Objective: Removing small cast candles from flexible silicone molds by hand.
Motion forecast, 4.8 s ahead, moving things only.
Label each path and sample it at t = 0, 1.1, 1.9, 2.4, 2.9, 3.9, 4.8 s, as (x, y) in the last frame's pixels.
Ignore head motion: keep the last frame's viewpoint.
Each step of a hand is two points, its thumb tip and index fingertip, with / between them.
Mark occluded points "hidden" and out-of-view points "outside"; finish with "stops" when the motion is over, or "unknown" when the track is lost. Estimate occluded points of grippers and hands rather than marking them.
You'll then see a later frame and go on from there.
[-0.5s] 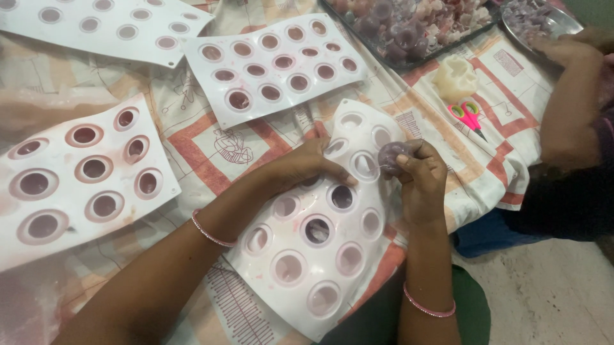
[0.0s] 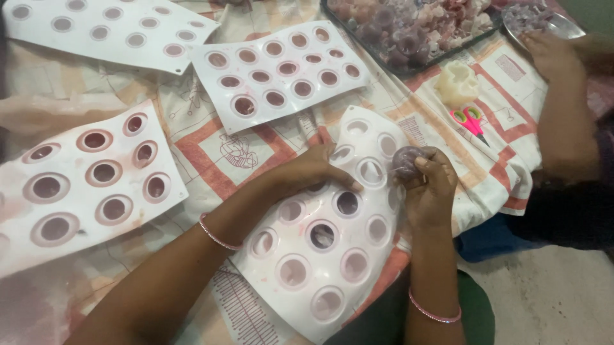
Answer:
white silicone mold with round cavities: (333, 218) (336, 213) (328, 202) (328, 198) (333, 192) (331, 192) (325, 207)
small purple candle with wick: (408, 164) (434, 150) (428, 139) hidden hidden hidden (448, 153)
left hand: (355, 186)/(320, 134) (351, 178)/(341, 145) (347, 164)/(348, 148) (346, 164)/(347, 152) (347, 154)/(343, 158) (346, 154)/(347, 154) (339, 165)/(337, 167)
right hand: (422, 161)/(416, 156) (456, 155)/(439, 152) (449, 142)/(433, 144) (454, 141)/(437, 146) unknown

